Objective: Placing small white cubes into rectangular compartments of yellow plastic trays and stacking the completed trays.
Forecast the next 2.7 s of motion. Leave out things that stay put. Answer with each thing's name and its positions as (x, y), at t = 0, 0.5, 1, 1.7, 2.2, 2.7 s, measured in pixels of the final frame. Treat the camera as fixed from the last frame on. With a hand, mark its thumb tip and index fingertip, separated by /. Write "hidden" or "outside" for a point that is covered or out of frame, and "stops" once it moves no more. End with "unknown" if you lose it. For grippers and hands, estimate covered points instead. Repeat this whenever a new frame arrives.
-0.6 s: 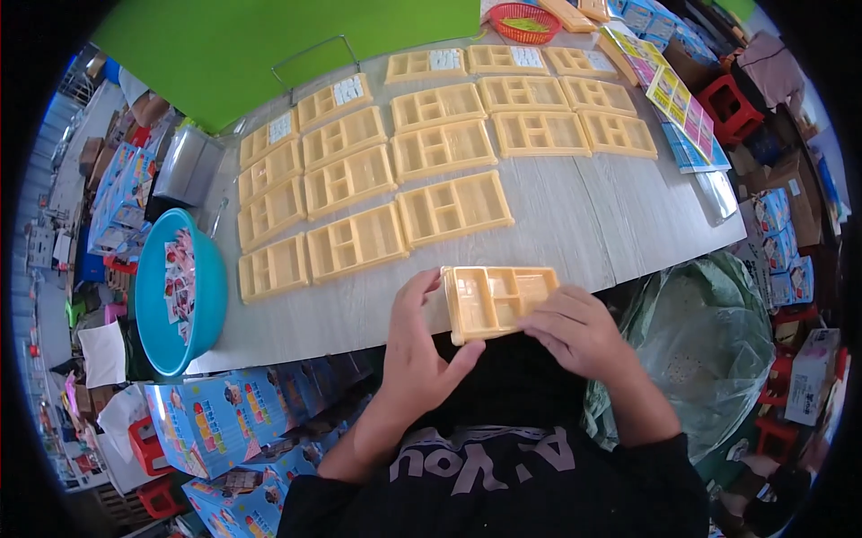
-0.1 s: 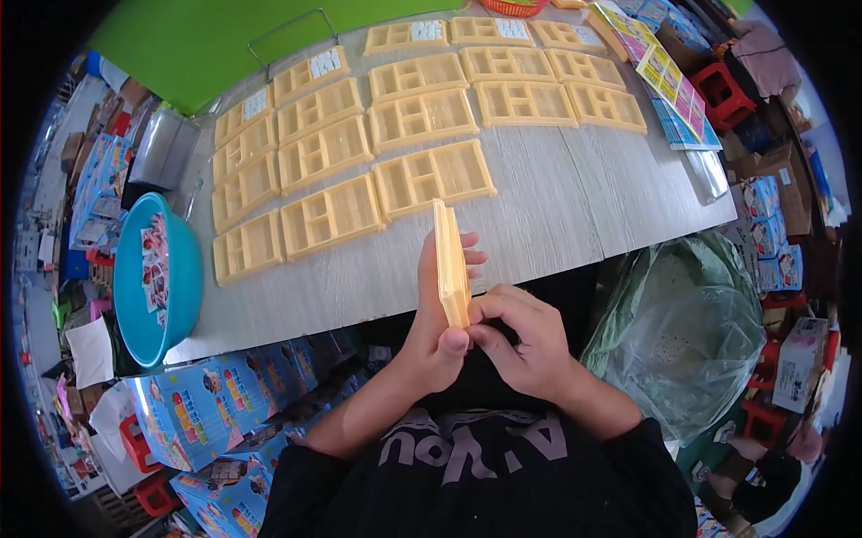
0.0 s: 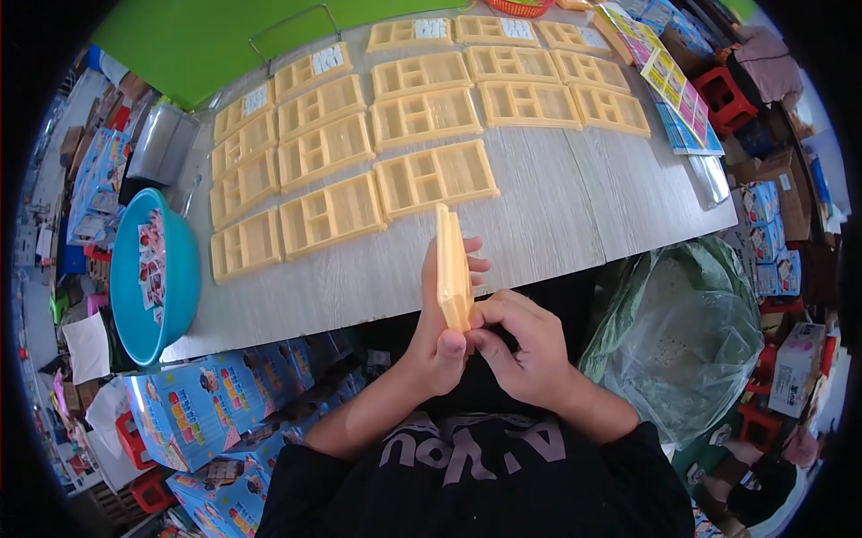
stack of yellow plastic trays: (453, 269) (457, 275) (454, 308) (470, 309) (447, 259) (403, 278)
yellow plastic tray: hidden hidden hidden (497, 292) (531, 285) (567, 171)
left hand: (454, 339)/(446, 231) (455, 346)/(451, 237) (415, 309)/(454, 244) (452, 374)/(432, 255) (444, 326)/(440, 240) (392, 316)/(411, 251)
right hand: (466, 338)/(471, 325) (473, 342)/(473, 330) (466, 365)/(470, 347) (478, 364)/(488, 345) (541, 326)/(528, 292) (592, 198)/(591, 191)

